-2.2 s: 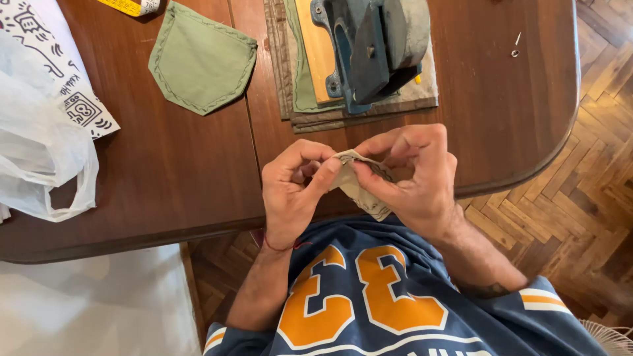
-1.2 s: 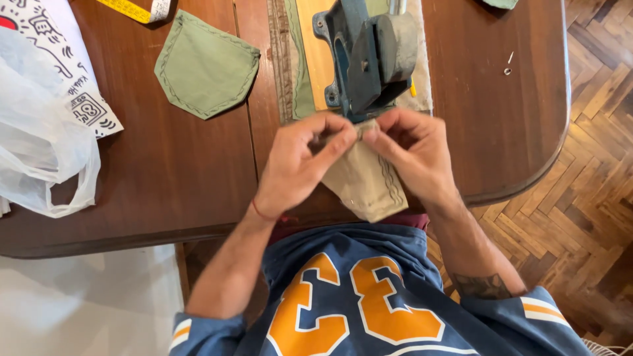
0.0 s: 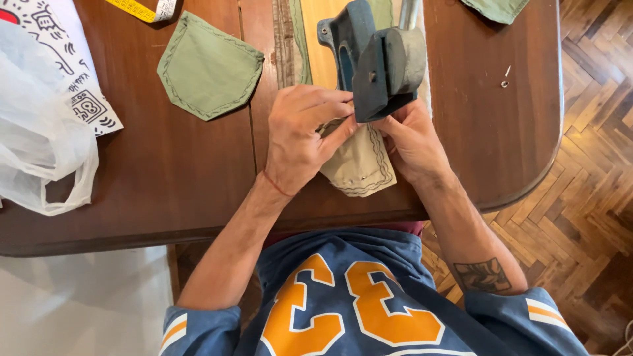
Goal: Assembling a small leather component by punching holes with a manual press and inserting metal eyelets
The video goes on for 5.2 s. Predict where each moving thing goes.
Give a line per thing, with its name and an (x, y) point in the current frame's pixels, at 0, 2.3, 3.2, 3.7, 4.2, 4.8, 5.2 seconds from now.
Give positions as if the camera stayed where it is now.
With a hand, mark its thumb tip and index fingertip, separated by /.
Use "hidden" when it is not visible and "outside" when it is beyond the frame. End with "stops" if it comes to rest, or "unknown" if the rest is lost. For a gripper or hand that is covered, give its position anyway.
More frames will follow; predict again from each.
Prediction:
beige stitched fabric piece with eyelets: (358, 158) (331, 149) (331, 149) (331, 149) (331, 149) (331, 149) (349, 161)
metal lever of the hand press: (409, 15) hidden (478, 210) (454, 166) (378, 29) stops
small metal eyelet: (504, 84) (504, 84) (504, 84) (504, 84) (504, 84) (486, 88) (479, 98)
left hand: (360, 116)/(350, 117) outside outside unknown

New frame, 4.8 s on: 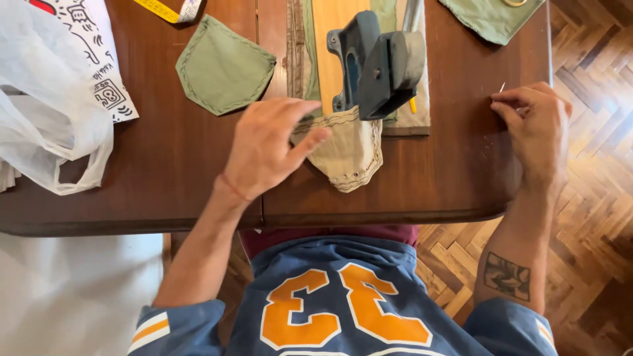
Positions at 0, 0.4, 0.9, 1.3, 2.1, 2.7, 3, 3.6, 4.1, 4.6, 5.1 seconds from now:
beige stitched fabric piece with eyelets: (346, 148) (363, 159) (343, 172) (314, 169) (311, 163) (310, 170) (345, 193) (352, 213) (347, 196) (361, 196) (357, 161)
small metal eyelet: (494, 102) (488, 110) (424, 163) (319, 190) (290, 206) (321, 197) hidden hidden hidden hidden hidden
left hand: (326, 138)/(321, 106) (362, 151)/(354, 147) (336, 207)/(334, 200) (268, 190)/(266, 183) (286, 202)/(282, 210) (316, 202)/(319, 191) (343, 197)/(339, 178) (346, 195)/(340, 172) (349, 183)/(348, 152) (363, 181)/(365, 144) (361, 133)/(352, 119)
right hand: (493, 104)/(493, 95) (485, 108)/(492, 107) (424, 163)/(431, 166) (317, 194)/(316, 184) (297, 206)/(296, 200) (322, 200)/(319, 191) (356, 184)/(346, 185) (347, 183)/(343, 185) (357, 195)/(353, 163) (363, 172)/(366, 175) (373, 128)/(371, 132)

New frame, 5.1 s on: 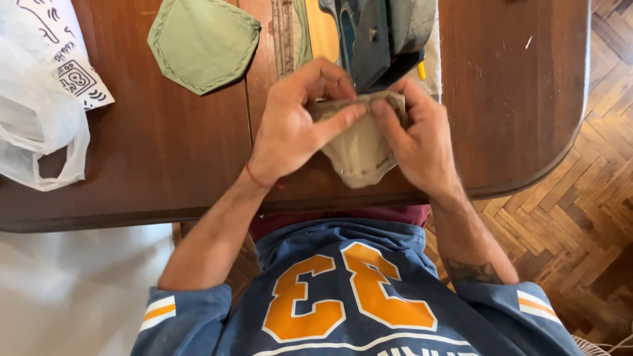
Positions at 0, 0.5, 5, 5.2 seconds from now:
beige stitched fabric piece with eyelets: (360, 141) (360, 129) (334, 108) (346, 116)
left hand: (363, 109)/(351, 93) (356, 82)/(355, 78) (319, 30)/(312, 53) (352, 92)/(343, 82)
right hand: (377, 102)/(376, 107) (365, 78)/(381, 62) outside (406, 66)/(401, 48)

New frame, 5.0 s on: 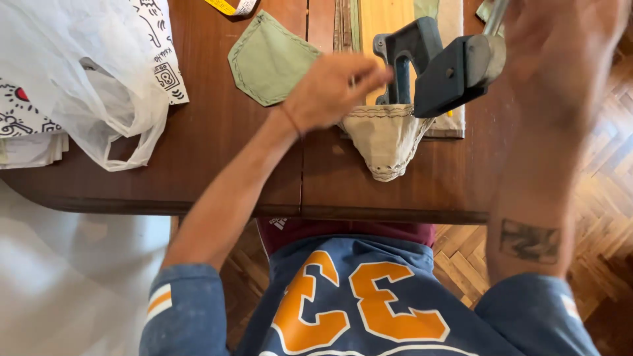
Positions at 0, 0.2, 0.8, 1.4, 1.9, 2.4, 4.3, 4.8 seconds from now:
beige stitched fabric piece with eyelets: (386, 138) (395, 146) (374, 169) (333, 158) (327, 172) (326, 172) (330, 178) (330, 178)
white plastic bag: (87, 69) (87, 69) (87, 69) (87, 69) (87, 69) (87, 69) (108, 32) (93, 68)
left hand: (390, 78)/(369, 94) (403, 128)/(391, 119) (331, 173)/(345, 171) (313, 183)/(309, 156) (301, 192)/(291, 165) (296, 191)/(287, 167) (38, 25)/(39, 43) (11, 35)/(8, 29)
right hand: outside (443, 113)/(441, 99) (352, 216)/(347, 206) (311, 191)/(309, 150) (306, 201)/(306, 160) (313, 208)/(311, 166) unknown

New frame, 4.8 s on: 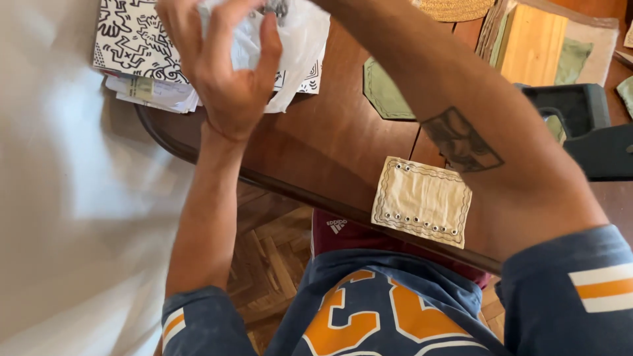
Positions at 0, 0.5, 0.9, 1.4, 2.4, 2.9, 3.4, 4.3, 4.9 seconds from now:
beige stitched fabric piece with eyelets: (422, 201) (422, 201) (422, 201) (422, 201) (422, 201) (422, 205) (436, 208) (434, 217) (438, 217)
white plastic bag: (277, 49) (276, 70) stops
bunch of metal eyelets: hidden (399, 51) (375, 103) (381, 113) stops
green fabric pocket: (391, 91) (391, 91) (369, 100) (379, 103) (387, 104) stops
left hand: (267, 13)/(258, 6) (394, 156)/(401, 120) (386, 184)/(384, 153) (212, 208)/(226, 203) (366, 133)/(370, 130) (383, 130)/(383, 132) (438, 175)/(441, 167) (442, 199)/(440, 185) (452, 192)/(433, 163)

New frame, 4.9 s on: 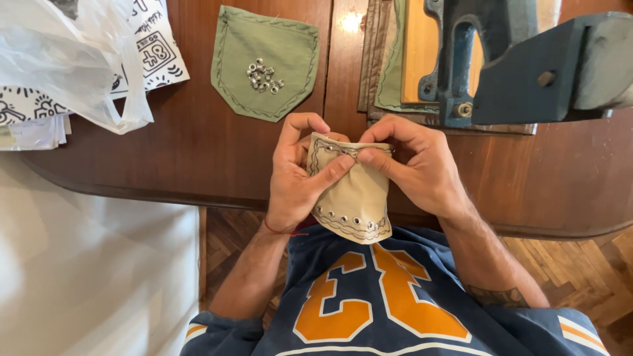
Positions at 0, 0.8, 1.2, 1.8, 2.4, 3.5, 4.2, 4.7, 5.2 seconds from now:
beige stitched fabric piece with eyelets: (351, 190) (377, 195) (390, 202) (387, 202) (396, 214) (395, 202) (392, 216) (404, 218) (417, 239)
left hand: (353, 160)/(326, 129) (385, 167)/(351, 134) (388, 173)/(351, 145) (388, 167)/(352, 142) (390, 167)/(352, 146) (418, 191)/(363, 159) (420, 201)/(377, 153) (424, 211)/(382, 141) (428, 229)/(397, 135)
right hand: (359, 154)/(362, 151) (387, 160)/(395, 155) (395, 166)/(396, 163) (393, 162)/(390, 157) (403, 169)/(401, 170) (426, 174)/(427, 186) (422, 183)/(432, 189) (420, 193)/(431, 182) (431, 204)/(433, 203)

